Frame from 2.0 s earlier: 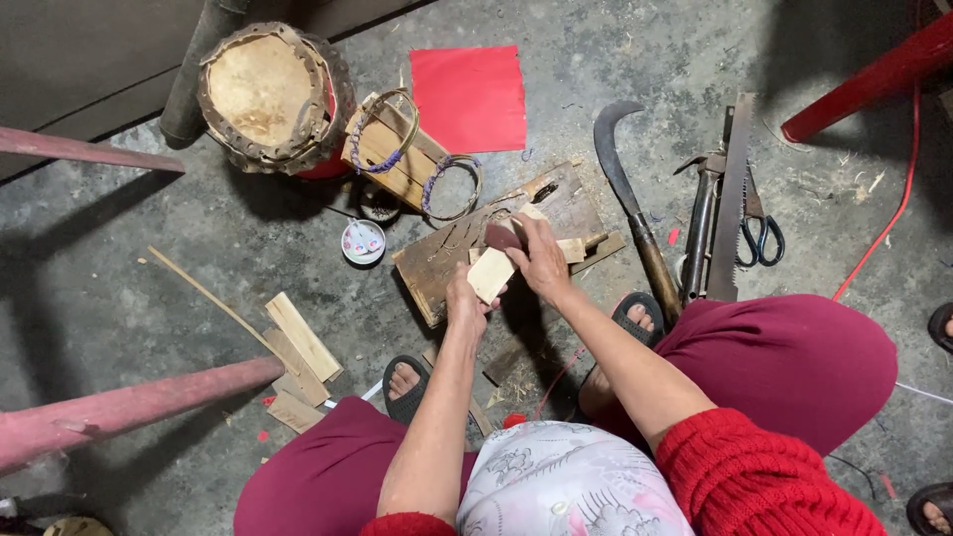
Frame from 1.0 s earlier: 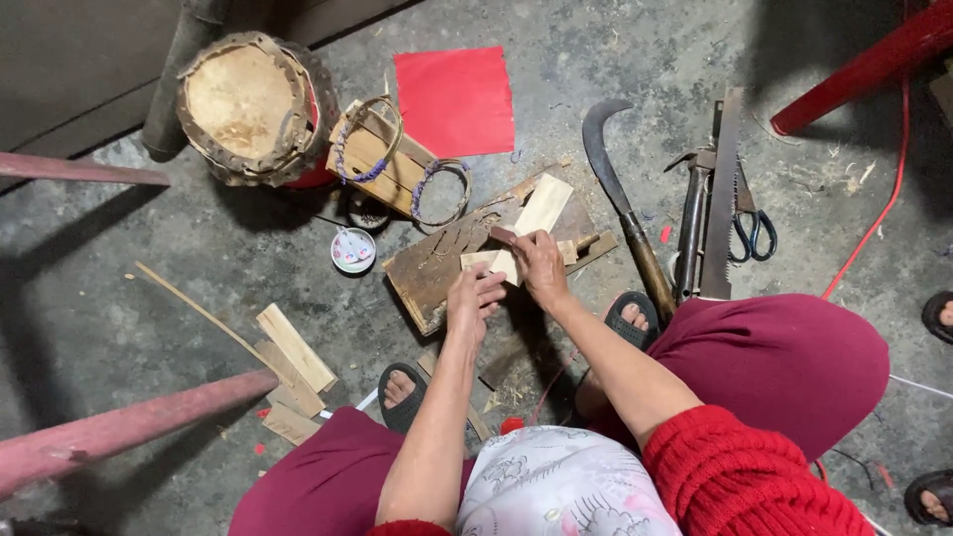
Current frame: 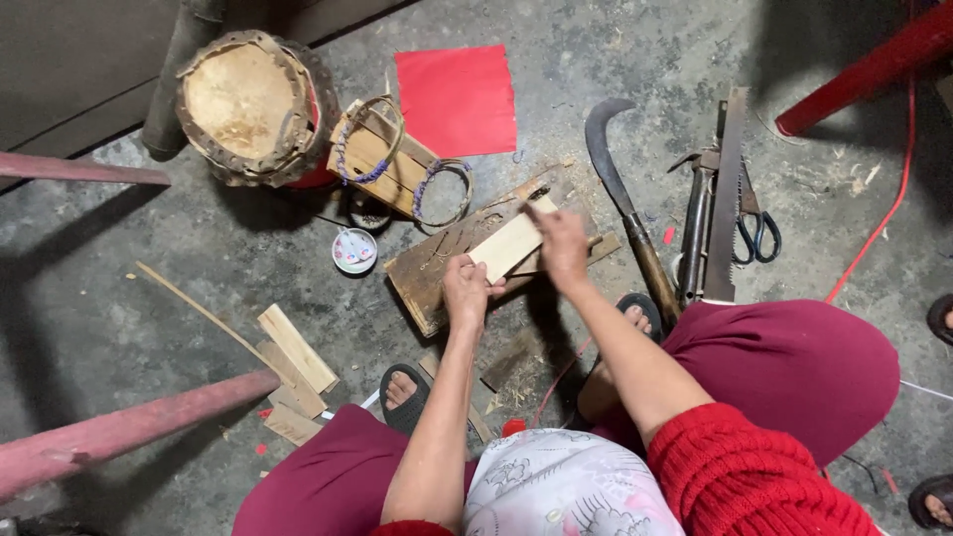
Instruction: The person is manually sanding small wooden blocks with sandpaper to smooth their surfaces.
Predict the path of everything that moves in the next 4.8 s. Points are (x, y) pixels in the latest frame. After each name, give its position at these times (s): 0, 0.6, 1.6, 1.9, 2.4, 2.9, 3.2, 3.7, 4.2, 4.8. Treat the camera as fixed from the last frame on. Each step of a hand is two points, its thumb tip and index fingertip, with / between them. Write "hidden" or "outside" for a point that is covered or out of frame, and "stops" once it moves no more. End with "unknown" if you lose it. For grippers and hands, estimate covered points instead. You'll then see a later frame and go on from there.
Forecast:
dark red folded sandpaper: (532, 213) (476, 236) (538, 204) (514, 214) (478, 244) (542, 205) (595, 163) (550, 174) (470, 248) (509, 219)
pale wooden slat: (511, 243) (508, 243) (503, 246) (503, 246) (494, 237) (498, 246) (491, 212) (488, 231) (488, 249) (487, 258)
left hand: (480, 267)/(473, 259) (476, 265)/(468, 254) (474, 266)/(468, 256) (473, 267)/(467, 257) (458, 262)/(452, 256) (459, 268)/(457, 259) (443, 247)/(441, 234) (463, 249)/(454, 242) (477, 272)/(469, 261) (479, 278)/(473, 266)
right hand: (546, 226)/(530, 211) (496, 253)/(479, 242) (550, 225)/(542, 214) (525, 222)/(504, 206) (552, 225)/(536, 206) (556, 219)/(532, 201) (591, 176)/(595, 168) (557, 185)/(560, 175) (490, 264)/(476, 255) (516, 231)/(496, 217)

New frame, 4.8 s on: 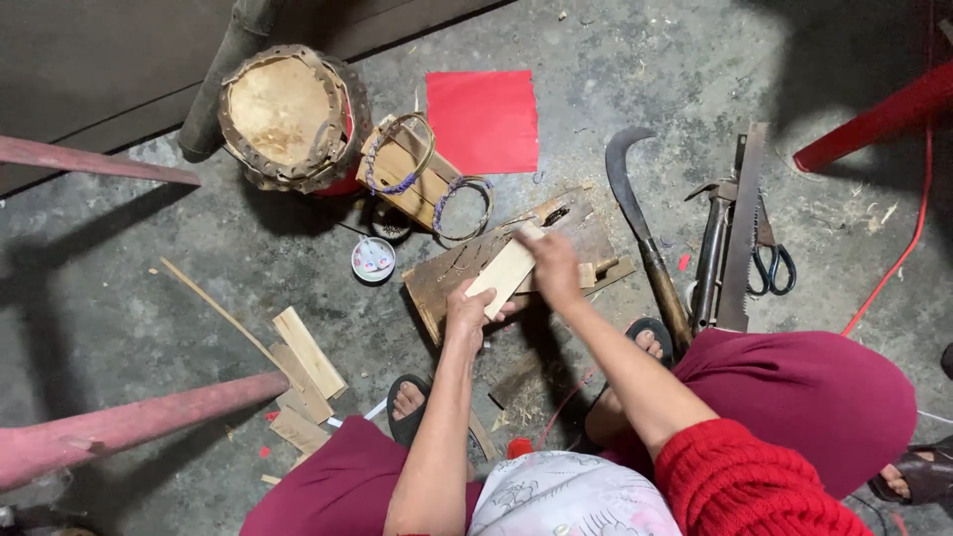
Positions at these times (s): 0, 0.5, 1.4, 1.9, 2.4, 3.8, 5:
dark red folded sandpaper: (527, 235) (582, 215) (535, 235) (503, 247) (534, 230) (609, 237) (540, 237)
pale wooden slat: (503, 271) (501, 234) (504, 270) (508, 263) (500, 269) (449, 284) (449, 284)
brownish wooden slat: (581, 275) (581, 275) (581, 275) (581, 275) (581, 275) (552, 289) (563, 265)
left hand: (494, 291)/(488, 279) (483, 267)/(480, 251) (474, 303)/(449, 258) (472, 289)/(471, 280) (475, 290)/(475, 282) (491, 288)/(457, 260) (498, 287)/(491, 277)
right hand: (533, 247)/(514, 232) (583, 230)/(586, 222) (547, 246)/(539, 238) (524, 267)/(499, 248) (547, 246)/(525, 229) (607, 248)/(613, 243) (550, 257)/(541, 248)

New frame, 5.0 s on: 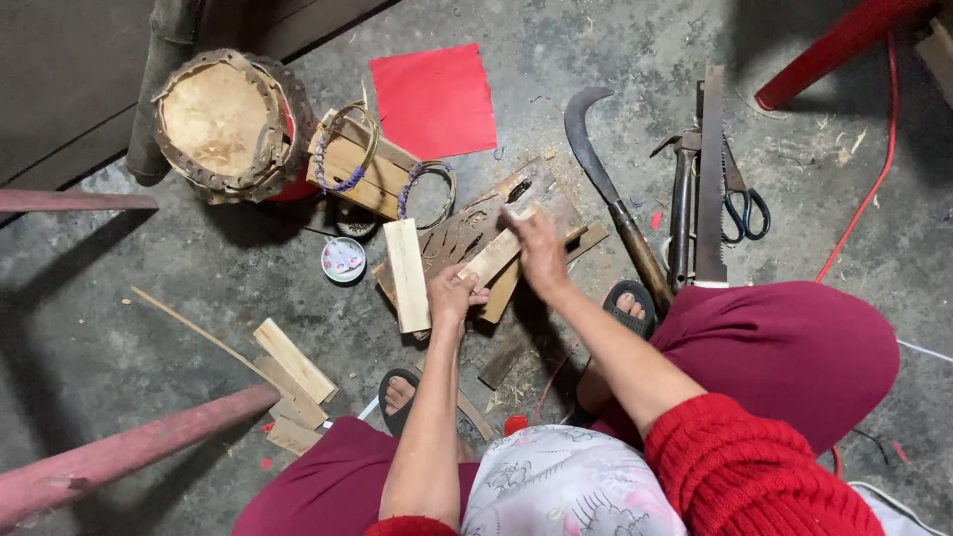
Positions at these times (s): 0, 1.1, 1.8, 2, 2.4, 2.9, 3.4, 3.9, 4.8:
dark red folded sandpaper: (508, 217) (567, 130) (559, 152) (538, 181) (504, 233) (483, 247) (470, 254) (510, 223) (460, 257)
brownish wooden slat: (497, 252) (516, 298) (500, 303) (501, 297) (479, 293) (475, 282) (474, 275) stops
left hand: (474, 275)/(467, 265) (448, 251)/(442, 233) (454, 256)/(460, 249) (478, 280)/(469, 263) (466, 283)/(459, 267) (463, 280)/(460, 266) stops
right hand: (521, 236)/(511, 228) (563, 142)/(565, 136) (556, 164)/(558, 157) (543, 193)/(548, 186) (522, 249)/(512, 238) (496, 268)/(482, 257) (494, 275)/(474, 265) (526, 248)/(514, 231) (484, 279)/(459, 264)

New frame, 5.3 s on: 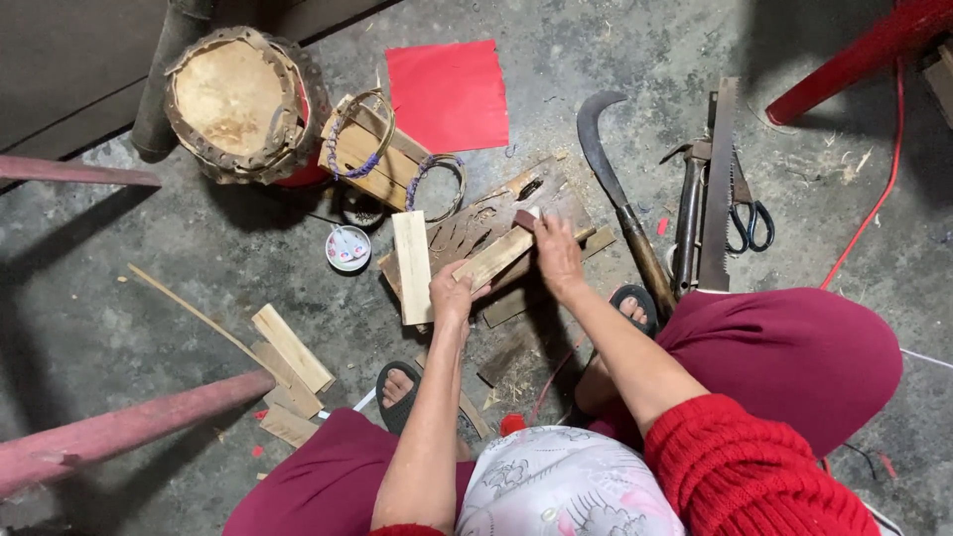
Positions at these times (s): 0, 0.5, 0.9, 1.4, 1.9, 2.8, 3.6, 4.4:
dark red folded sandpaper: (526, 219) (585, 196) (506, 232) (467, 258) (504, 218) (511, 231) (513, 230) (584, 203)
brownish wooden slat: (497, 256) (491, 231) (498, 247) (500, 247) (499, 251) (503, 260) (505, 258) (492, 236)
left hand: (466, 274)/(463, 260) (452, 261)/(449, 247) (475, 282)/(461, 259) (477, 283)/(471, 262) (480, 287)/(473, 268) (473, 280)/(455, 247) stops
right hand: (545, 239)/(534, 220) (584, 211)/(586, 204) (497, 229)/(510, 256) (478, 279)/(472, 268) (499, 210)/(501, 219) (507, 228)/(519, 245) (513, 230)/(510, 236) (584, 217)/(587, 213)

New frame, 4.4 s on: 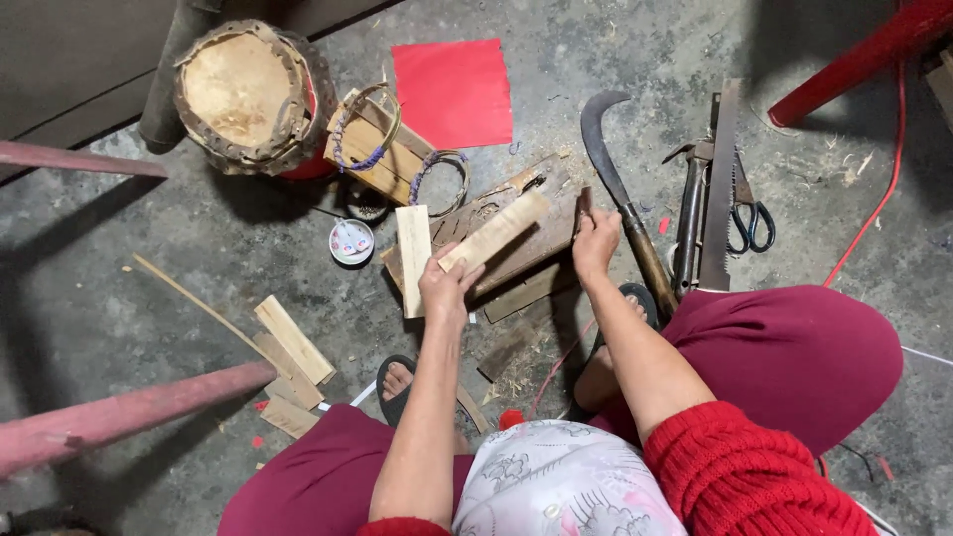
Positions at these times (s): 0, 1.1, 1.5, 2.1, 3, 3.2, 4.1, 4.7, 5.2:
dark red folded sandpaper: (585, 203) (617, 135) (600, 135) (512, 239) (478, 296) (529, 230) (500, 244) (487, 248) (486, 250)
brownish wooden slat: (493, 234) (557, 258) (553, 273) (480, 255) (423, 250) (471, 277) (490, 286) stops
left hand: (463, 265)/(451, 247) (462, 268)/(477, 245) (493, 291)/(511, 248) (489, 273)/(464, 222) (443, 258)/(423, 232) (457, 277)/(459, 260) (471, 292)/(477, 281) stops
right hand: (585, 217)/(587, 213) (611, 155)/(613, 142) (594, 158)/(596, 141) (535, 253)/(519, 234) (497, 300)/(479, 294) (535, 250)/(527, 235) (517, 261)/(502, 249) (506, 267)/(489, 256) (502, 272)/(484, 259)

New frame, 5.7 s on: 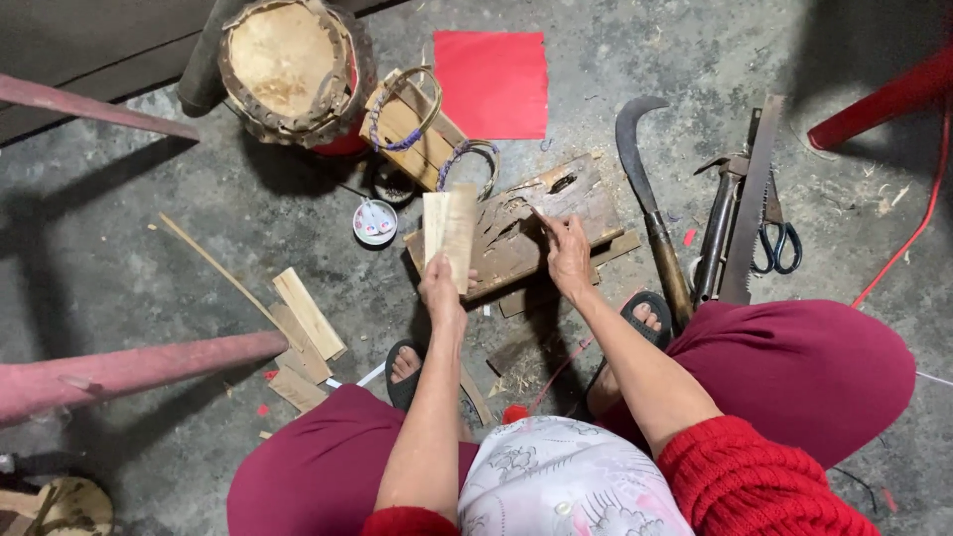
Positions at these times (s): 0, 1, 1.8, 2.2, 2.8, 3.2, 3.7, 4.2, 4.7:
dark red folded sandpaper: (536, 214) (642, 228) (627, 219) stops
pale wooden slat: (435, 235) hidden (421, 258) (429, 264) (429, 255) stops
brownish wooden slat: (459, 237) (439, 249) (433, 254) (437, 262) (438, 253) stops
wooden slat frame with two bamboo hoops: (423, 137) (423, 137) (423, 137) (423, 137) (426, 150) (430, 151) (425, 93) (541, 214) (542, 226)
left hand: (444, 260)/(444, 251) (455, 294)/(417, 271) (458, 290)/(422, 279) (419, 242)/(382, 242) (380, 131)/(364, 139) (394, 140)/(379, 128) (357, 116)/(345, 92) (481, 232)/(484, 230) (492, 244)/(492, 240)
right hand: (550, 235)/(538, 221) (647, 232)/(674, 233) (569, 213)/(585, 182) (692, 270)/(697, 222) (610, 336)/(588, 295) (584, 358)/(574, 317) (624, 335)/(618, 294) (657, 174)/(648, 168) (631, 203)/(598, 211)

